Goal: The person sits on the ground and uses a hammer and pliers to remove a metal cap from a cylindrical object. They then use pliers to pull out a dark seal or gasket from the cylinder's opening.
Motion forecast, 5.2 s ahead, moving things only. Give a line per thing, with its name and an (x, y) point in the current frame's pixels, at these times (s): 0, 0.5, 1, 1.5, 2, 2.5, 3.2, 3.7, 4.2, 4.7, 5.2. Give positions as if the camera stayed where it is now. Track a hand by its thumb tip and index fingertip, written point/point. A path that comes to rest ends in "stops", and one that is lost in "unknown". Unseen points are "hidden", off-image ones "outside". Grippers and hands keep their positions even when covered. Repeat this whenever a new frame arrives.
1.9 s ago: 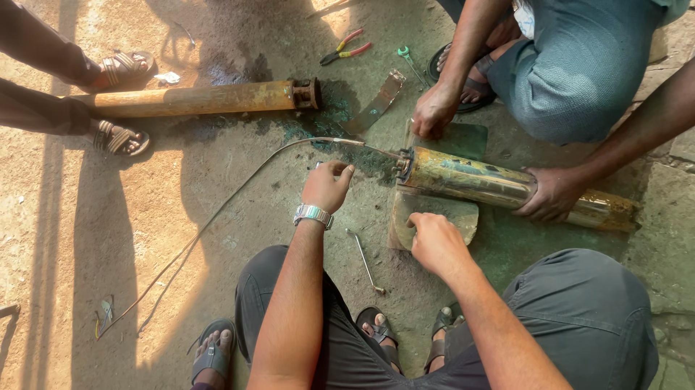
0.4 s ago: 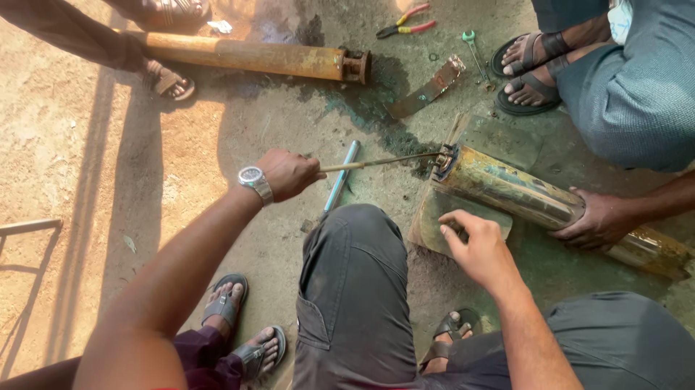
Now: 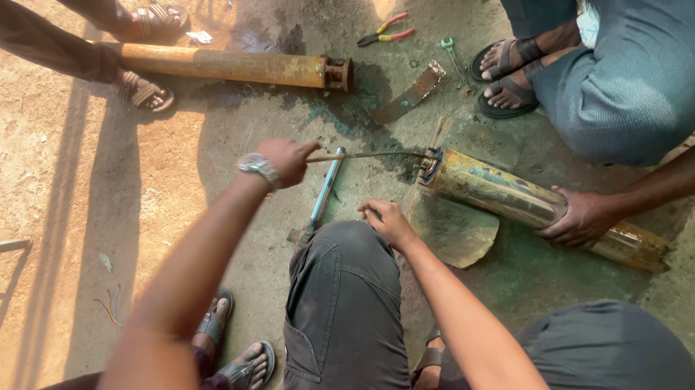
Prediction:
long grey flat cable: (313, 160) (252, 196) (275, 163) (299, 158) (331, 228) (314, 259) (215, 180) (213, 172) (207, 163) (205, 164) (202, 157)
left hand: (305, 161)/(315, 152) (350, 168)/(352, 158) (256, 166)/(244, 180) (274, 150)/(271, 164) (219, 161)/(228, 164) (184, 177)/(187, 193) (131, 204)/(136, 222) (126, 200)/(133, 221) (119, 199)/(126, 221) (114, 199)/(122, 222) (107, 202)/(118, 222)
right hand: (360, 209)/(355, 206) (375, 132)/(360, 135) (399, 120)/(396, 119) (314, 152)/(308, 161) (403, 272)/(424, 287) (387, 304)/(407, 288) (573, 220)/(598, 201) (565, 216)/(582, 199) (564, 212)/(578, 196) (560, 211)/(572, 195) (557, 211)/(570, 195)

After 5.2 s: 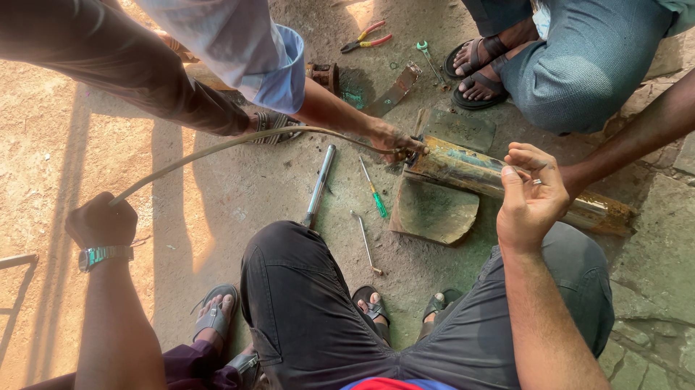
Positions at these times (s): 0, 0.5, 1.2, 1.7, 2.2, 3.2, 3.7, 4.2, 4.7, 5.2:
long grey flat cable: (195, 155) (189, 154) (179, 105) (209, 119) (366, 148) (515, 304) (370, 188) (226, 186) (237, 155) (237, 155)
left hand: (109, 198)/(120, 216) (96, 201)/(110, 220) (87, 203)/(103, 216) (63, 159)/(88, 183) (207, 149)/(205, 166) (149, 181)/(153, 195) (192, 217)/(195, 226) (252, 204)/(246, 214) (375, 167)/(374, 158) (390, 202)/(393, 195)
right hand: (506, 169)/(514, 154) (501, 165)/(509, 150) (498, 165)/(505, 150) (444, 164)/(451, 138) (264, 202)/(294, 203) (524, 299)/(538, 293) (327, 216)/(344, 217) (259, 211)/(232, 184) (472, 144)/(471, 127) (472, 156)/(472, 141)

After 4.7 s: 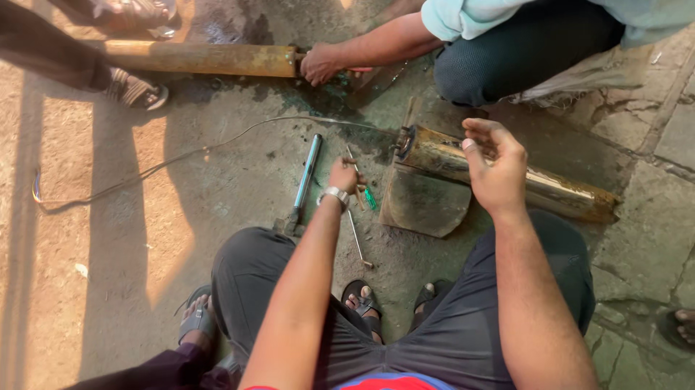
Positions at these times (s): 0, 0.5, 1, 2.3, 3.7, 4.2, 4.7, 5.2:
green-handled screwdriver: (364, 186) (365, 183) (313, 187) stops
long steel ring spanner: (356, 235) (356, 235) (352, 252) (321, 229) stops
small metal wrench: hidden hidden hidden hidden (417, 176) (387, 156) (396, 155) (407, 151)
left hand: (359, 163)/(358, 153) (376, 200)/(379, 191) (348, 201)/(344, 194) (350, 163)/(349, 162) (410, 183)/(407, 182) (388, 156)/(387, 160) (396, 157)/(395, 158) (406, 161)/(405, 158)
right hand: (467, 143)/(466, 125) (467, 157)/(467, 139) (483, 156)/(479, 143) (510, 190)/(499, 178) (436, 190)/(432, 171) (449, 184)/(443, 171) (455, 191)/(451, 177) (458, 193)/(453, 179)

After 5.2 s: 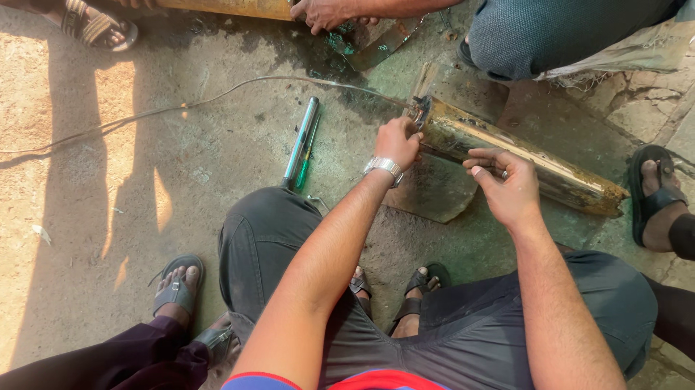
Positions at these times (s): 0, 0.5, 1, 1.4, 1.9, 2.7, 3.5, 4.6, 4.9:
small metal wrench: (418, 120) hidden hidden hidden hidden (413, 122) (402, 131) (400, 137) (397, 136)
left hand: (417, 131)/(415, 128) (414, 118)/(412, 111) (417, 121)/(413, 117) (421, 120)/(416, 123) (420, 122)/(420, 114) (418, 124)/(419, 115) (402, 134)/(409, 117) (402, 136)/(400, 129) (400, 136)/(398, 131)
right hand: (475, 171)/(471, 154) (482, 174)/(478, 159) (482, 172)/(478, 156) (482, 171)/(478, 156) (482, 170)/(478, 154) (405, 163)/(450, 96) (394, 150)/(441, 91) (398, 111)/(427, 83) (399, 114)/(411, 88)

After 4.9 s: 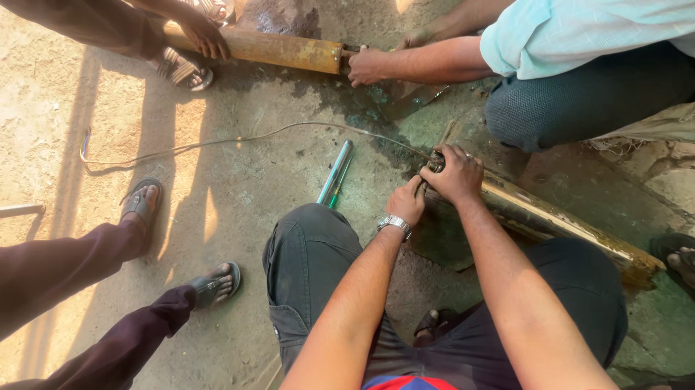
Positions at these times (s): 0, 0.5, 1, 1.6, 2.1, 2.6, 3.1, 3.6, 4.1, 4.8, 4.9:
small metal wrench: (420, 185) hidden hidden hidden hidden hidden hidden hidden (420, 174) (416, 159) (414, 161)
left hand: (423, 186)/(421, 181) (403, 161)/(408, 173) (413, 163)/(418, 174) (414, 161)/(426, 165) (419, 161)/(428, 164) (419, 152)/(423, 154) (426, 166)/(426, 169) (425, 169)/(427, 160) (427, 170)/(426, 163) (412, 163)/(413, 157) (405, 151)/(408, 145)
right hand: (421, 167)/(435, 145) (420, 168)/(434, 144) (417, 168)/(436, 148) (424, 171)/(439, 155) (427, 165)/(441, 152) (423, 161)/(439, 149) (429, 154)/(442, 142) (428, 148)/(441, 137) (431, 145)/(442, 136) (438, 140)/(448, 132) (440, 139)/(449, 131)

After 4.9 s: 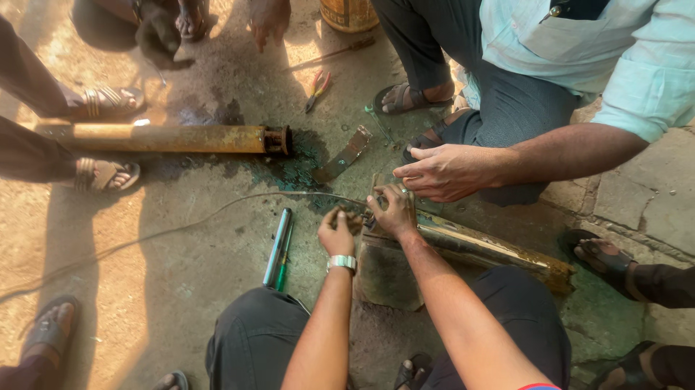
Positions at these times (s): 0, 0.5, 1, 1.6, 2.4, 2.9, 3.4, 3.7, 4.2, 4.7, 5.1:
rusty steel pump motor cylinder: (474, 245) (474, 245) (474, 245) (474, 245) (474, 245) (450, 236) (467, 244) (465, 245) (457, 247) (439, 245) (405, 236)
left hand: (339, 211)/(341, 205) (351, 213)/(347, 210) (355, 217)/(353, 219) (339, 215)/(338, 215) (378, 209)/(357, 195) (373, 238)/(395, 195) (392, 216)/(409, 196) (378, 236)/(400, 204) (374, 232)/(395, 205) (341, 246)/(364, 207) (311, 228)/(332, 194)
right hand: (366, 194)/(372, 187) (365, 192)/(373, 186) (366, 201)/(375, 189) (377, 208)/(378, 197) (387, 194)/(391, 188) (451, 227)/(452, 235) (501, 265)/(494, 267) (529, 260)/(499, 255) (524, 271)/(504, 258) (491, 257)/(477, 254) (451, 256)/(442, 256)

